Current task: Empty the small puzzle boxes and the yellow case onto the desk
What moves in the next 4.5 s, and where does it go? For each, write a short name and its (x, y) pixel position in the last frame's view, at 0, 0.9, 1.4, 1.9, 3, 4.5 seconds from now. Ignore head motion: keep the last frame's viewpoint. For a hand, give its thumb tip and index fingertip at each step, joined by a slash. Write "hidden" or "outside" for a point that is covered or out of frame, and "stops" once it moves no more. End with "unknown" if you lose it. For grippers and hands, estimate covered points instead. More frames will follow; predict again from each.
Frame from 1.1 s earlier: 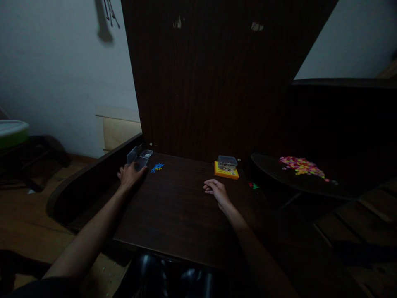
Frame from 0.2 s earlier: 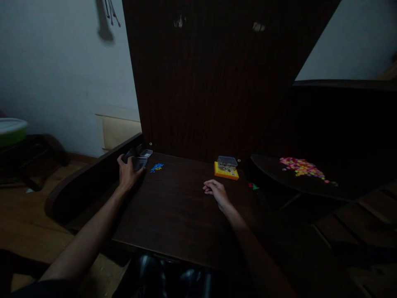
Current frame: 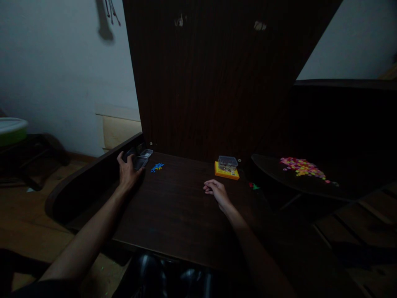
left hand: (143, 168)/(135, 156) (157, 168)/(155, 163) (165, 166)/(166, 161) (167, 164)/(165, 165) (170, 164)/(164, 167) (171, 164)/(166, 165)
right hand: (206, 182)/(205, 184) (217, 180)/(215, 181) (219, 179)/(218, 175) (221, 173)/(226, 160) (227, 170)/(225, 164) (228, 172)/(225, 162)

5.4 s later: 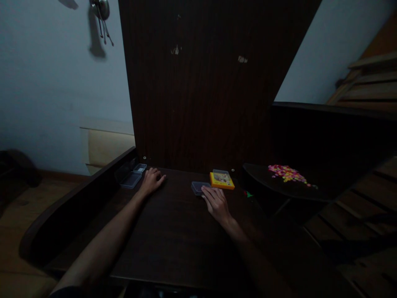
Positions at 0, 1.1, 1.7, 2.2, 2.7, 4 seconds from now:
clear plastic hinged box: (200, 189) (193, 198) (191, 198) (190, 198) (190, 197) (206, 203)
left hand: (165, 176)/(161, 180) (188, 205)/(192, 189) (192, 207)/(193, 190) (191, 207)/(193, 191) (192, 205)/(194, 191) (201, 217)/(205, 197)
right hand: (205, 197)/(199, 188) (197, 206)/(194, 195) (197, 206)/(192, 195) (195, 205)/(193, 195) (195, 203)/(194, 196) (216, 186)/(214, 187)

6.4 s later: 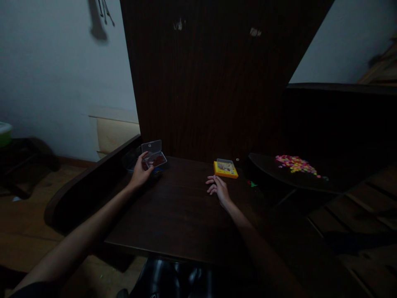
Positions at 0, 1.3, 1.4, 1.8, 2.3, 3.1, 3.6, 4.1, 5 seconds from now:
clear plastic hinged box: (154, 156) (148, 159) (147, 160) (147, 161) (149, 163) (153, 164) (155, 165) (155, 164) (157, 167)
dark brown puzzle pieces: (158, 160) (151, 165) (150, 165) (150, 167) hidden hidden hidden hidden hidden
left hand: (155, 166)/(149, 152) (149, 173)/(144, 159) (149, 174)/(145, 159) (148, 175)/(146, 161) (149, 176)/(149, 161) (150, 176)/(153, 163) (151, 176)/(156, 165) stops

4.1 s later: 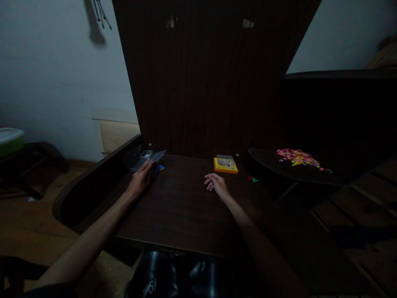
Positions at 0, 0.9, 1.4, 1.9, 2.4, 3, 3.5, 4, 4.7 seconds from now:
clear plastic hinged box: (154, 162) (157, 164) (160, 167) (161, 166) (158, 162) (148, 154) (157, 150) (161, 151) (164, 150)
left hand: (151, 172)/(155, 162) (150, 174)/(157, 163) (150, 177)/(160, 168) (151, 177)/(161, 168) (147, 175)/(157, 163) (147, 165)/(143, 154) (153, 157)/(154, 152) (161, 155)/(159, 153) (162, 160)/(160, 156)

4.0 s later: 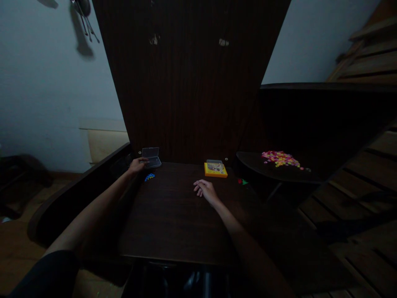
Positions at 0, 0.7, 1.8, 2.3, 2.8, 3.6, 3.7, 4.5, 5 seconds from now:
left hand: (151, 163)/(149, 161) (153, 167)/(151, 164) (153, 173)/(156, 170) (150, 172)/(153, 171) (141, 169)/(146, 161) (145, 183)/(138, 174) (146, 182)/(139, 173) (154, 176)/(153, 171) (157, 175)/(156, 173)

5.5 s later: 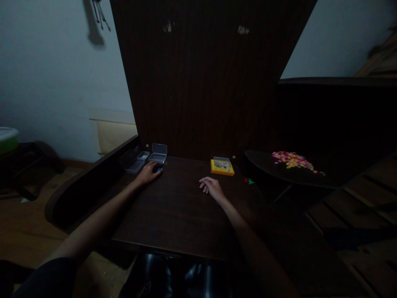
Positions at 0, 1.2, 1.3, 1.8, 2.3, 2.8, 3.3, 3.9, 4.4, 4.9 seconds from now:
left hand: (163, 170)/(163, 166) (164, 172)/(166, 167) (165, 173)/(167, 167) (163, 173)/(164, 170) (162, 172)/(165, 171) (164, 173)/(161, 174) (164, 174)/(160, 173) (164, 173)/(159, 174) (164, 172)/(160, 172) (165, 177)/(163, 172)

